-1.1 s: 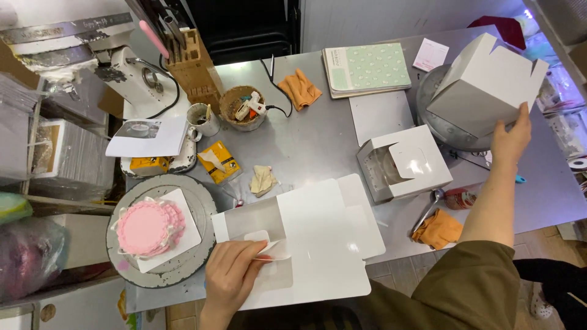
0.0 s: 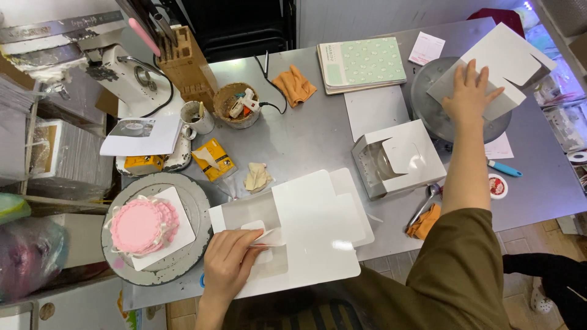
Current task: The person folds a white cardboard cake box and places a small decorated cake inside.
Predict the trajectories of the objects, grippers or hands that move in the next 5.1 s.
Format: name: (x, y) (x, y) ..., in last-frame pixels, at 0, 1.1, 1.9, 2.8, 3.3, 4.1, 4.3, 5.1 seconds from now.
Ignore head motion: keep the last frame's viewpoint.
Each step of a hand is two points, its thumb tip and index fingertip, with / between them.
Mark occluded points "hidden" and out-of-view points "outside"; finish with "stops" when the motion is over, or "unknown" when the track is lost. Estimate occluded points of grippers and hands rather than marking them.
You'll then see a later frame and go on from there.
white cardboard cake box with open flaps: (289, 234) (291, 235) (296, 251) (298, 280) outside (308, 150) (321, 143) (281, 142)
closed white cake box with window: (491, 73) (501, 73) (502, 78) (392, 131) stops
left hand: (262, 246)/(258, 230) (263, 245)/(260, 229) (270, 248)/(268, 234) (268, 275)/(269, 270) outside outside outside outside/(164, 313)
right hand: (445, 103)/(460, 67) (453, 91)/(463, 69) (456, 116)/(463, 103) (339, 224)/(326, 234) outside (319, 196)/(299, 188) (333, 163)/(312, 153) (261, 223)/(254, 226)

